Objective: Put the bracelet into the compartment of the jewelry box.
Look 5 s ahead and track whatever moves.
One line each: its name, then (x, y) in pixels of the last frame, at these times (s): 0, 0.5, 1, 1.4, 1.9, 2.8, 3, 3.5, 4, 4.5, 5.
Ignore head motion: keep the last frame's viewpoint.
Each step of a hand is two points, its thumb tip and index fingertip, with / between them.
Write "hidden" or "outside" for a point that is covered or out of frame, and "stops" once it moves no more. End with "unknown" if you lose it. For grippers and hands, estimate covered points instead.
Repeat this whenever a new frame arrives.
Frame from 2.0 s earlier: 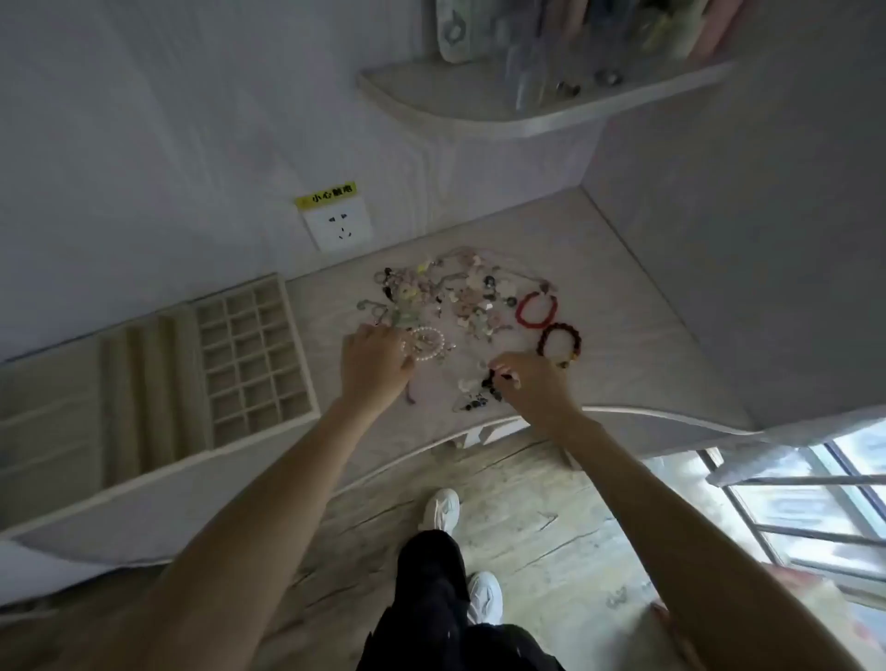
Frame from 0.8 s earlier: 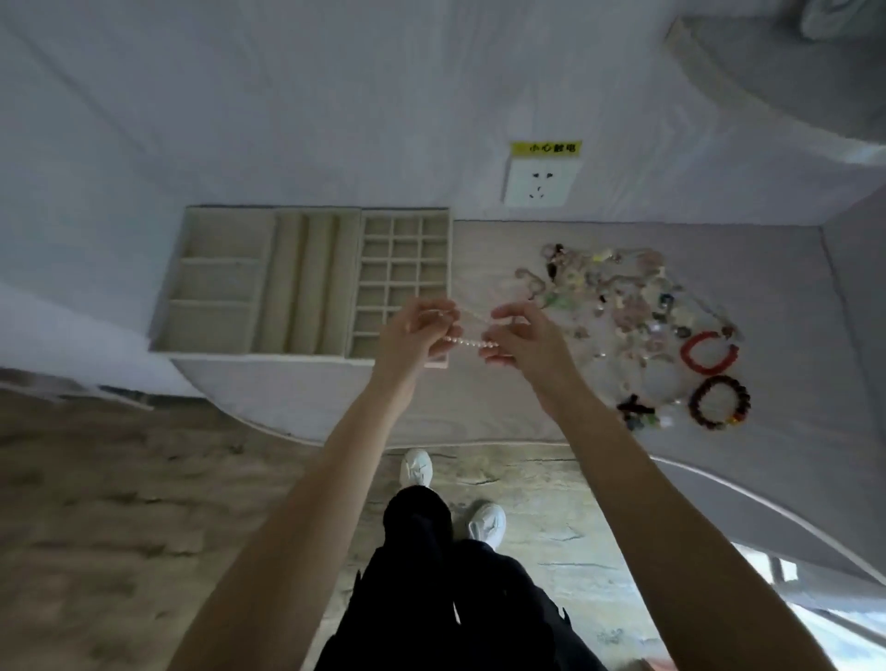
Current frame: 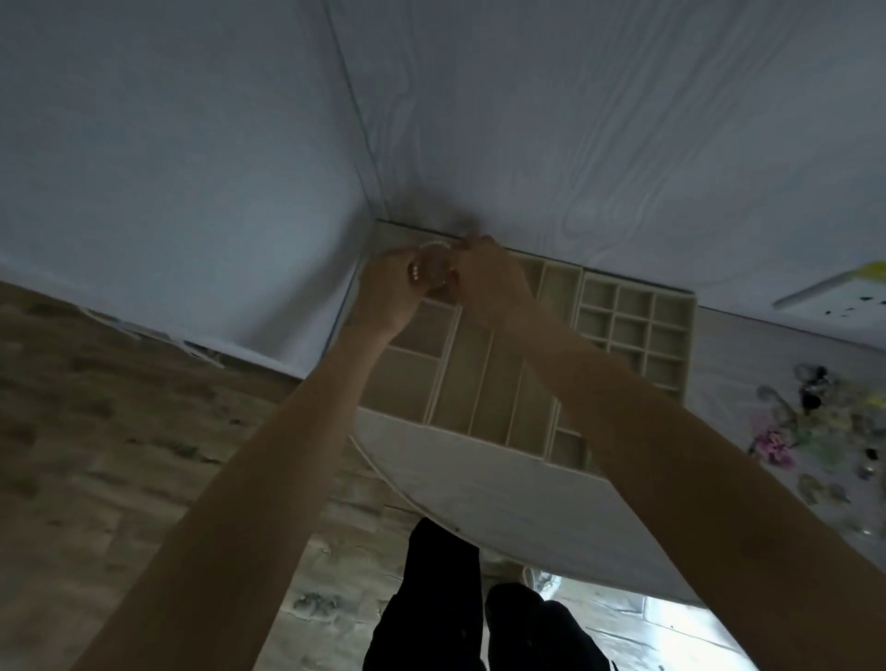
dark brown bead bracelet: outside outside outside outside outside (837, 512) (601, 411) (418, 260) (393, 258) stops
left hand: (433, 271)/(431, 261) (452, 316)/(443, 314) (435, 309)/(425, 296) (613, 354)/(612, 342) outside (843, 516)/(858, 500) (583, 429)/(585, 396) (385, 268)/(394, 251) (401, 295)/(395, 289) (397, 306)/(395, 297) (396, 302)/(385, 300)
right hand: (452, 273)/(451, 262) (478, 307)/(481, 309) (483, 321)/(465, 289) (714, 422)/(686, 395) outside (870, 501)/(874, 497) (634, 403)/(634, 397) (436, 258)/(434, 247) (429, 275)/(423, 267) (429, 290)/(425, 273) (419, 288)/(420, 277)

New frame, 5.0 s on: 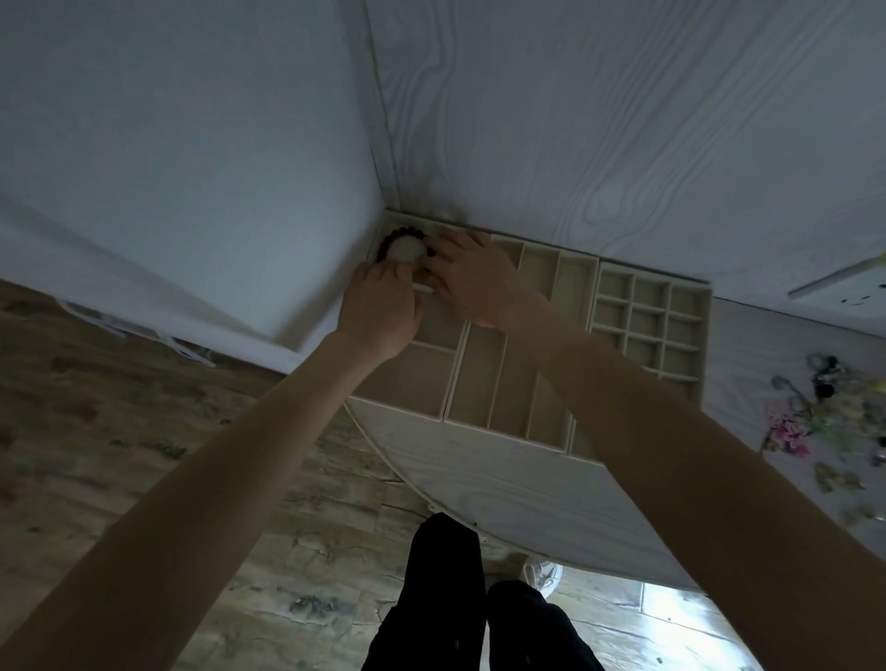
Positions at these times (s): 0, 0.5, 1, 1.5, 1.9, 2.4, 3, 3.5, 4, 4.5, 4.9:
clear bead bracelet: outside outside outside outside outside (469, 376) (431, 324) (433, 325) (435, 324) (508, 364) hidden
left hand: (410, 294)/(397, 292) (590, 348)/(589, 345) outside (876, 534)/(866, 540) outside (431, 356)/(437, 357) (411, 339)/(418, 323) (411, 340)/(412, 316) (416, 340)/(417, 318) (773, 489)/(767, 460) outside
right hand: (432, 280)/(431, 269) (661, 377)/(646, 361) outside outside outside (495, 360)/(500, 357) (464, 330)/(455, 321) (463, 341)/(464, 339) (468, 351)/(461, 341) (798, 509)/(770, 491) outside

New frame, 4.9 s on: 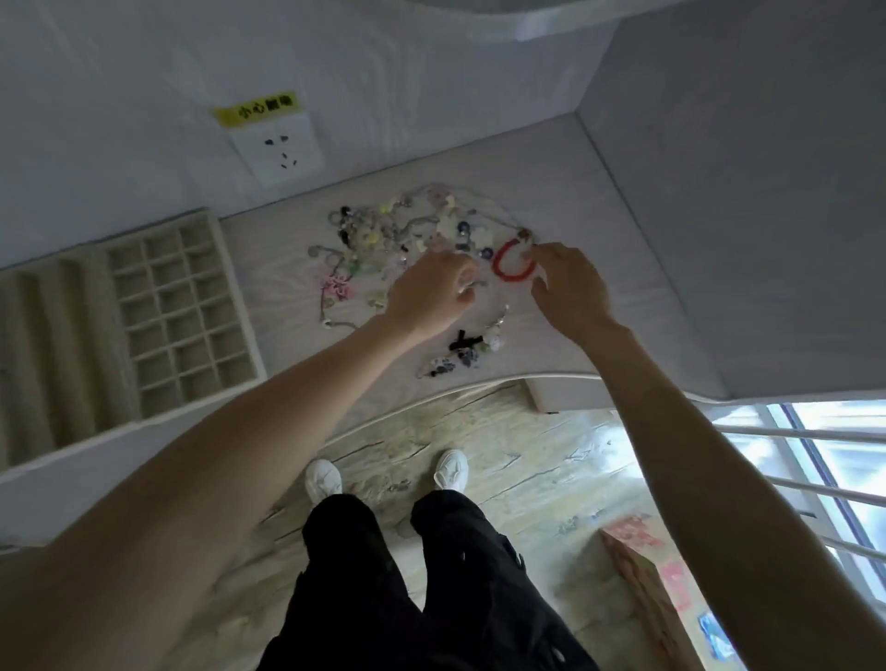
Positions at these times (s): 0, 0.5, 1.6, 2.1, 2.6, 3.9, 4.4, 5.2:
red bracelet: (515, 259) (528, 270) outside outside outside outside stops
left hand: (472, 284)/(479, 267) (518, 280)/(515, 265) outside outside outside outside (33, 421)/(44, 395) (420, 268)/(432, 246)
right hand: (543, 278)/(529, 253) (552, 257)/(549, 252) outside outside outside outside (82, 377)/(77, 367) (475, 289)/(458, 260)

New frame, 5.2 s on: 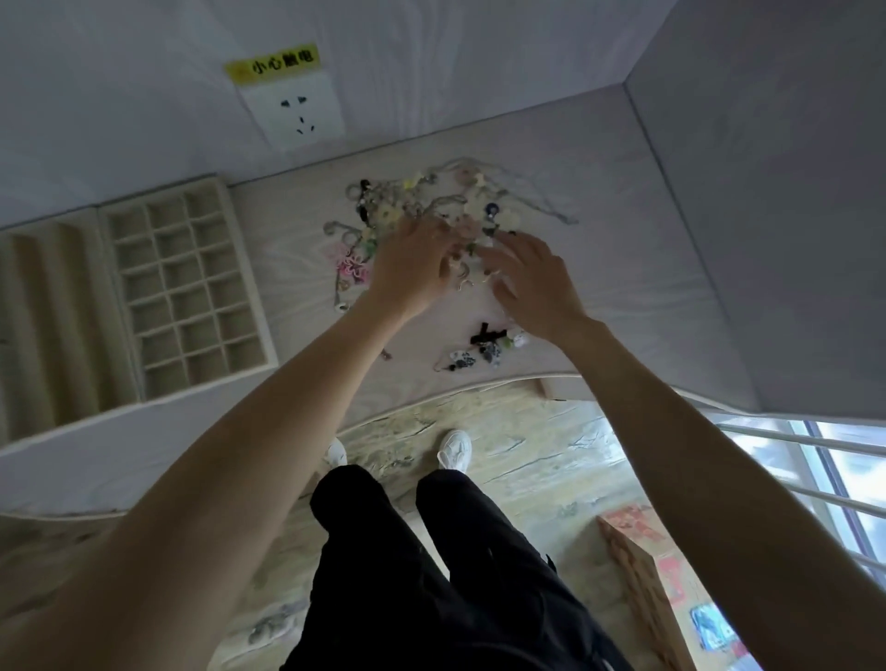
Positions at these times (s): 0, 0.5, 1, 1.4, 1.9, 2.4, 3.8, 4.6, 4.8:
silver charm bangle: (475, 268) (513, 287) (526, 274) (339, 324) outside outside outside stops
left hand: (440, 252)/(454, 229) (482, 282)/(483, 258) (518, 266)/(508, 270) (301, 324)/(296, 307) outside outside outside (305, 308)/(319, 293) (395, 256)/(403, 232)
right hand: (497, 279)/(481, 246) (544, 297)/(549, 269) (551, 253)/(541, 251) (363, 297)/(355, 287) (15, 402)/outside outside outside/(19, 406) (390, 310)/(387, 299) (480, 264)/(476, 240)

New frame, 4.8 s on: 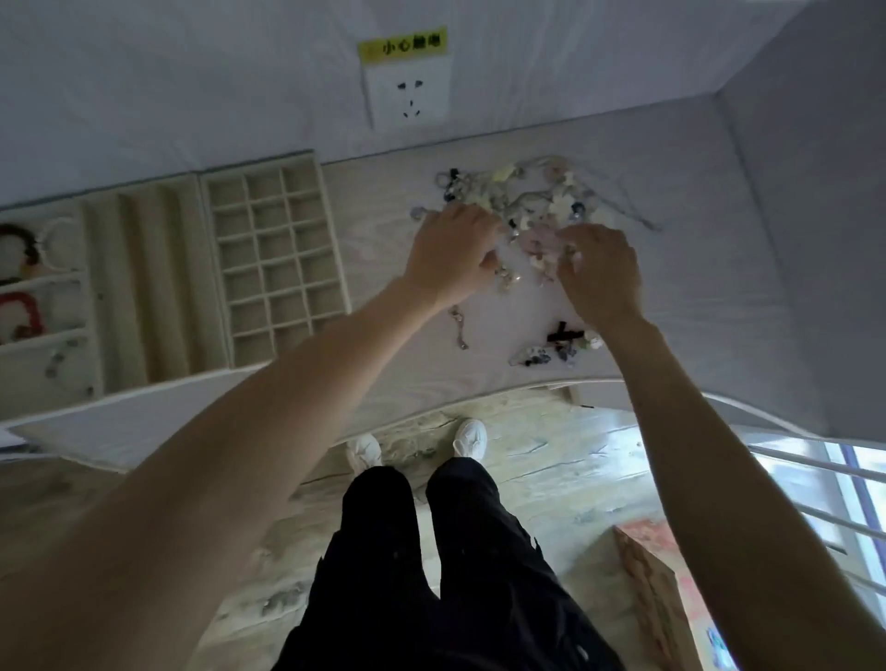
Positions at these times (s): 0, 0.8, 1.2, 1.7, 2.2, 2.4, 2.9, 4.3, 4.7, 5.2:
pale pink crystal bracelet: hidden (494, 227) (477, 225) (498, 193) (401, 281) (247, 337) outside (36, 371) (35, 372) (44, 373)
left hand: (490, 245)/(497, 222) (479, 235)/(483, 204) (461, 227)/(466, 221) (508, 202)/(492, 187) (368, 281)/(384, 287) (207, 340)/(222, 347) outside (29, 416)/(28, 396) (8, 415)/(12, 397) outside/(12, 397)
right hand: (568, 261)/(564, 236) (546, 254)/(538, 240) (499, 228)/(488, 216) (526, 157)/(522, 159) (424, 269)/(428, 257) (268, 320)/(264, 308) outside (21, 371)/(16, 361) (38, 366)/(36, 363) (45, 356)/(49, 356)

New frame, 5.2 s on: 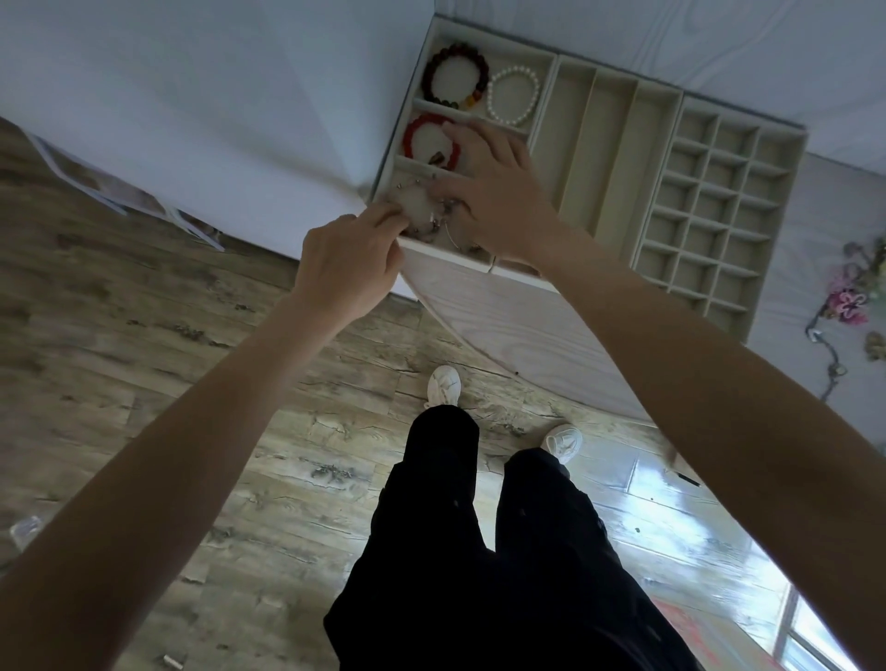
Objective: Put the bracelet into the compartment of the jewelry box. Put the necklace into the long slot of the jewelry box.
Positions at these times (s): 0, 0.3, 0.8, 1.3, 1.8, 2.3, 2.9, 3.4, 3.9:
silver chain necklace: (826, 350) (826, 350) (826, 350) (826, 350) (826, 350) (822, 368) (876, 295) outside (857, 312)
left hand: (393, 234)/(401, 217) (390, 234)/(400, 218) (393, 232)/(407, 201) (710, 321)/(716, 308) (855, 410)/(811, 377) (822, 384)/(801, 379) outside outside (805, 260)/(779, 260)
right hand: (460, 198)/(438, 194) (446, 216)/(434, 221) (476, 205)/(444, 187) (775, 379)/(771, 363) outside (829, 385)/(829, 375) (854, 344)/(844, 335) outside outside

